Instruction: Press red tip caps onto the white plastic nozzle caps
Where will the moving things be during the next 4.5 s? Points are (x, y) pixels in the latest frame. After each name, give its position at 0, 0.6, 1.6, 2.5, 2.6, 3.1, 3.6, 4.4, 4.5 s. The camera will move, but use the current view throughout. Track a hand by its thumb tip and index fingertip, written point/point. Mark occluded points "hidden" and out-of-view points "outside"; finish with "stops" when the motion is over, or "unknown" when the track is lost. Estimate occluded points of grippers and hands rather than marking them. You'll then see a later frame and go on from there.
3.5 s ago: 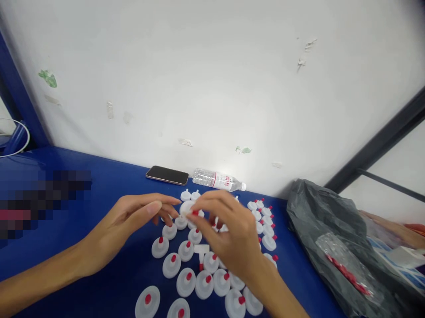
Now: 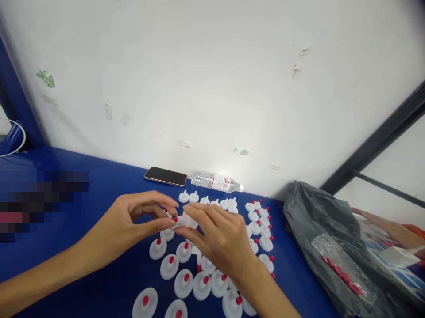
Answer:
white plastic nozzle cap: (185, 222) (169, 236) (221, 210) (219, 214) (219, 214) hidden hidden hidden hidden
white plastic nozzle cap: hidden hidden hidden (233, 206) (234, 202) (218, 193) (204, 211) (188, 222) (188, 222)
small red tip cap: (175, 218) (163, 251) hidden hidden hidden hidden hidden hidden hidden
small red tip cap: hidden hidden hidden (151, 225) (151, 225) (156, 221) (166, 209) (181, 218) (180, 218)
left hand: (175, 219)/(176, 208) (163, 255)/(172, 257) (141, 201)/(138, 210) (145, 212)/(141, 220) (151, 217)/(145, 223) (153, 221)/(153, 225) (162, 213)/(164, 213) (173, 223)/(178, 223) (173, 224)/(177, 223)
right hand: (177, 222)/(183, 212) (171, 239)/(167, 242) (222, 208)/(220, 207) (238, 203)/(238, 207) (238, 199)/(238, 201) (217, 193)/(216, 188) (195, 211)/(198, 201) (175, 227)/(185, 214) (175, 225)/(185, 213)

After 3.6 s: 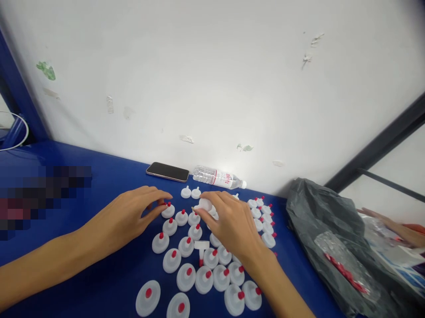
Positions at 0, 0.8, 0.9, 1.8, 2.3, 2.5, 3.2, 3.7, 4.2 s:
white plastic nozzle cap: (207, 207) (191, 217) (191, 217) (185, 218) (171, 233) (170, 233) (167, 237) (192, 210) (241, 205)
small red tip cap: (168, 204) (183, 212) (183, 212) (176, 225) (168, 245) (167, 246) (165, 249) (187, 218) (243, 200)
left hand: (164, 207)/(166, 207) (176, 217)/(181, 218) (176, 218)/(180, 218) (184, 229)/(182, 190) (171, 262)/(197, 210) (166, 261)/(195, 212) (172, 268)/(196, 213) (177, 219)/(190, 194) (168, 192)/(171, 204)
right hand: (198, 206)/(200, 196) (178, 222)/(188, 209) (178, 220)/(188, 208) (183, 219)/(180, 210) (179, 223)/(168, 224) (176, 224)/(166, 225) (172, 233)/(162, 231) (194, 210)/(188, 211) (241, 202)/(241, 202)

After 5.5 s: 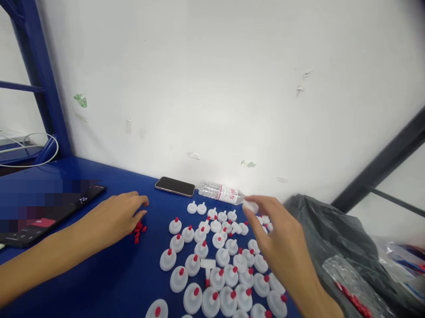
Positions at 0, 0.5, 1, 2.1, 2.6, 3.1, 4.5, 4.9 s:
white plastic nozzle cap: (250, 208) (237, 244) (219, 244) (197, 259) (187, 239) (178, 222) (169, 211) (164, 211)
white plastic nozzle cap: hidden hidden hidden hidden hidden hidden (257, 216) (235, 225)
small red tip cap: hidden hidden (186, 226) (181, 263) hidden hidden hidden (169, 210)
left hand: (144, 211)/(144, 210) (138, 213)/(134, 220) (181, 222)/(187, 230) (178, 285)/(198, 232) unknown
right hand: (250, 208)/(244, 202) (235, 247)/(229, 244) (220, 254)/(211, 235) (197, 266)/(191, 244) unknown

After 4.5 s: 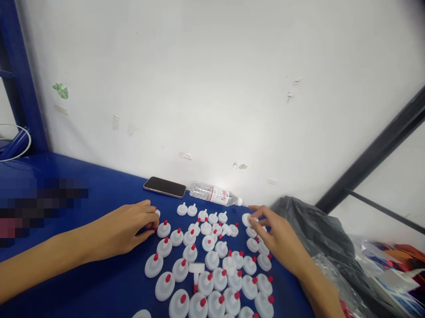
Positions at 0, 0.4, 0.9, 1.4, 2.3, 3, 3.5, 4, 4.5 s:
white plastic nozzle cap: (248, 219) (226, 229) (203, 254) (195, 263) (177, 281) (170, 291) (243, 230) hidden hidden
small red tip cap: hidden hidden hidden hidden (175, 307) (228, 246) (247, 223) hidden hidden
left hand: (151, 226)/(152, 233) (154, 218)/(157, 217) (171, 247)/(186, 247) (172, 262)/(190, 261) (165, 317)/(183, 257) (168, 308)/(178, 262) (156, 221)/(159, 227) (150, 219)/(152, 222) (147, 220)/(145, 226)
right hand: (249, 219)/(251, 225) (224, 232)/(223, 226) (191, 271)/(200, 252) (182, 281)/(193, 259) (184, 282)/(178, 294) (183, 284)/(179, 294) (244, 223)/(245, 228) (232, 229)/(231, 235) (221, 243)/(222, 247)

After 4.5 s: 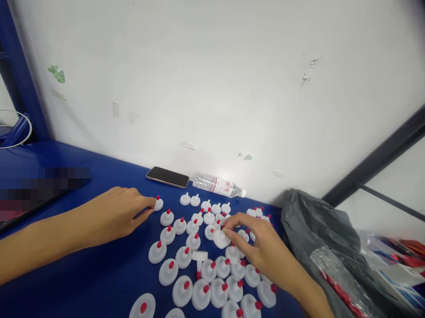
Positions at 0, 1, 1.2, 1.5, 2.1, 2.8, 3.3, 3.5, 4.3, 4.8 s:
white plastic nozzle cap: (222, 238) (228, 237) (227, 241) (220, 247) (201, 260) (203, 265) (194, 290) (190, 299) (176, 262) (221, 231)
small red tip cap: hidden hidden hidden hidden (187, 251) (191, 265) (181, 299) (173, 314) (173, 282) (225, 221)
left hand: (150, 208)/(147, 214) (149, 207)/(147, 213) (157, 212)/(163, 213) (161, 222)/(165, 225) (180, 251)/(191, 257) (190, 266)/(192, 271) outside/(201, 237) outside/(204, 248) (182, 305)/(187, 266) (151, 205)/(137, 220)
right hand: (225, 232)/(226, 237) (225, 227)/(226, 230) (211, 248)/(227, 242) (202, 264)/(224, 255) (182, 281)/(208, 274) (186, 286)/(209, 282) unknown

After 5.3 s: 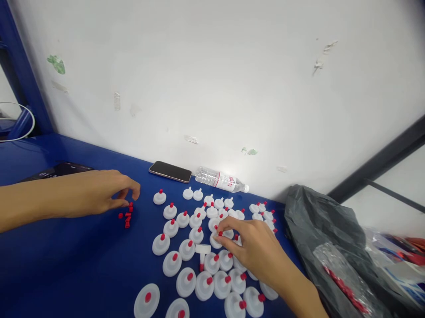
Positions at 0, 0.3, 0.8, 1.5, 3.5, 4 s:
white plastic nozzle cap: (226, 232) (226, 232) (228, 233) (236, 216) (233, 210) (206, 249)
small red tip cap: hidden hidden (146, 188) hidden hidden (192, 236)
left hand: (129, 199)/(134, 203) (138, 198)/(131, 206) (146, 189)/(147, 193) (158, 205)/(163, 210) (147, 216)/(139, 222) (177, 244)/(196, 247)
right hand: (216, 236)/(218, 236) (229, 219)/(228, 222) (232, 225)/(230, 231) (241, 205)/(246, 216) (233, 211)/(231, 206) (187, 264)/(188, 261)

